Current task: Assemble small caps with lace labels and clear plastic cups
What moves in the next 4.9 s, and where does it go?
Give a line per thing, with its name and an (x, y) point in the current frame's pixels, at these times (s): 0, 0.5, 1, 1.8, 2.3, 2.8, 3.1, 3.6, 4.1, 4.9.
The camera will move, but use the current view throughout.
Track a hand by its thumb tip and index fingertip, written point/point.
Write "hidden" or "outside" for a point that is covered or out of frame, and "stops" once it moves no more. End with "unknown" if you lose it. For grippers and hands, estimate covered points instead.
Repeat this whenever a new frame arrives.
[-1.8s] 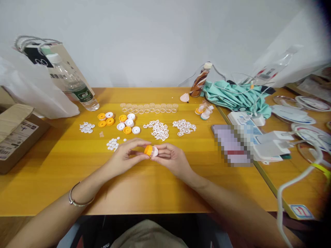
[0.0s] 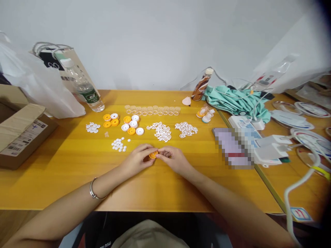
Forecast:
white patterned lace label: hidden hidden (182, 135) (167, 146) (158, 152) (158, 152) (157, 146) (156, 133) (158, 128) (156, 131)
small white patterned label: hidden hidden hidden hidden hidden hidden (152, 135) (152, 133) (154, 128) (154, 131)
left hand: (154, 157)/(160, 150) (154, 158)/(156, 141) (152, 168)/(151, 140) (148, 154)/(151, 139) (156, 137)/(159, 137) (156, 136)/(157, 137) (150, 141)/(148, 134) (152, 139)/(154, 131) (154, 132)/(156, 126) (154, 134)/(157, 128)
right hand: (156, 155)/(155, 154) (156, 155)/(156, 152) (181, 135)/(183, 133) (167, 145)/(165, 147) (161, 153)/(159, 152) (161, 151)/(159, 150) (162, 146)/(159, 146) (156, 129)/(154, 129) (161, 124)/(157, 127) (156, 132)/(159, 130)

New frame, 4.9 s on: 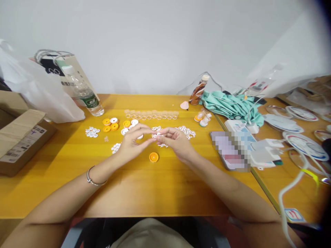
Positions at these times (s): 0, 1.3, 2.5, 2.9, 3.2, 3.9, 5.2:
white patterned lace label: (156, 136) (165, 141) (157, 147) stops
small white patterned label: (154, 136) (160, 140) (151, 139) (150, 142) (150, 142) (154, 149) (154, 148)
left hand: (154, 140)/(157, 134) (161, 146)/(160, 144) (150, 143)/(145, 141) (150, 146)/(152, 139) (151, 146)/(150, 140) (155, 153)/(156, 148) (155, 152)/(157, 142)
right hand: (156, 138)/(158, 136) (165, 145)/(166, 140) (159, 152)/(158, 144) (158, 152)/(156, 145) (158, 152)/(157, 145) (159, 154)/(157, 144) (159, 151)/(159, 145)

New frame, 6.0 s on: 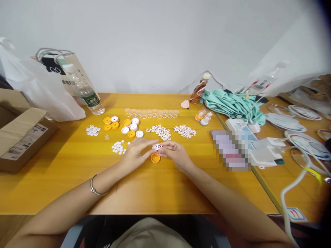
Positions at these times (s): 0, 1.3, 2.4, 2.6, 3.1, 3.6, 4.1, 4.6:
orange round cap: (155, 158) (155, 158) (155, 158) (156, 153) (155, 150) stops
white patterned lace label: (157, 147) (158, 145) (151, 138) (154, 146) stops
left hand: (154, 150)/(158, 142) (156, 146)/(155, 145) (150, 140)/(151, 136) (153, 147)/(156, 144) (153, 148)/(155, 144) (153, 148)/(157, 147) (154, 148)/(157, 150) (154, 152)/(158, 146)
right hand: (159, 149)/(160, 146) (158, 148)/(159, 145) (154, 164)/(154, 156) (154, 158)/(154, 152) (154, 154)/(152, 148) (154, 154)/(152, 149) (154, 153)/(152, 145) (155, 153)/(154, 147)

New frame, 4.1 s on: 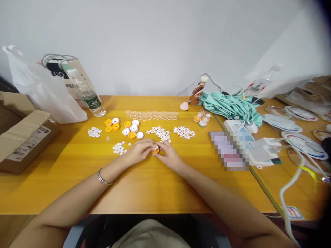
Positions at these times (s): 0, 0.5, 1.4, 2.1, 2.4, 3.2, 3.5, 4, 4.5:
orange round cap: (156, 150) (156, 150) (157, 150) (158, 140) (153, 136) stops
white patterned lace label: (156, 147) (155, 148) (157, 147) (157, 135) (153, 131) (153, 127) (154, 125) stops
clear plastic cup: (128, 114) (128, 114) (129, 114) (150, 119) (150, 121) (152, 125) (153, 124) (153, 124) (156, 124)
left hand: (154, 149)/(157, 150) (154, 152)/(158, 147) (131, 115)/(130, 110) (148, 119)/(149, 110) (148, 123)/(150, 113) (152, 130)/(155, 122) (152, 128)/(153, 122) (155, 129)/(151, 123) (153, 125)/(161, 118)
right hand: (154, 154)/(152, 146) (155, 154)/(154, 148) (155, 158)/(155, 146) (156, 145)/(154, 135) (152, 141)/(149, 132) (150, 141)/(149, 133) (151, 141)/(150, 132) (152, 139)/(150, 131) (154, 137)/(153, 132)

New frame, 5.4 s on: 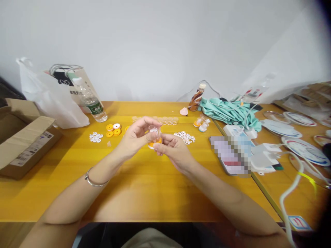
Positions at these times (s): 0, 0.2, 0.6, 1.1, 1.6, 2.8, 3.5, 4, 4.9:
left hand: (155, 133)/(159, 126) (153, 128)/(161, 127) (157, 131)/(158, 125) (153, 127)/(158, 124) (159, 132)/(156, 128) (151, 127)/(158, 128) (149, 124)/(161, 122) (151, 125)/(159, 128) (153, 139)/(162, 132)
right hand: (153, 146)/(153, 142) (157, 145)/(154, 144) (154, 142)/(154, 137) (156, 141)/(155, 140) (153, 143)/(154, 140) (156, 142)/(154, 139) (156, 142)/(155, 139) (155, 142)/(154, 138) (160, 139)/(155, 141)

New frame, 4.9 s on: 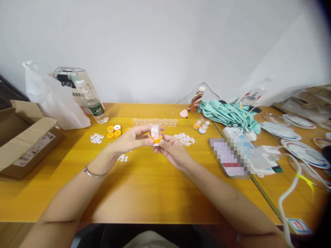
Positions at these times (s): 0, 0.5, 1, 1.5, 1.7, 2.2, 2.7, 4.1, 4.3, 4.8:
orange round cap: (156, 139) (156, 139) (157, 138) (158, 139) (158, 138) (155, 135) hidden (189, 126) stops
clear plastic cup: (155, 131) (155, 130) (155, 131) (157, 131) (157, 130) (157, 130) (181, 126) (190, 122) stops
left hand: (153, 141)/(162, 133) (157, 142)/(158, 138) (159, 143)/(158, 138) (158, 140)/(162, 137) (158, 140)/(162, 136) (158, 137)/(159, 133) (161, 144)/(161, 131) unknown
right hand: (160, 140)/(155, 143) (163, 137)/(154, 141) (163, 136)/(158, 139) (163, 134)/(157, 138) (163, 133)/(158, 137) (160, 132)/(160, 130) (171, 127)/(173, 123) (178, 136)/(178, 132) (162, 177)/(159, 160) (163, 183)/(158, 167)

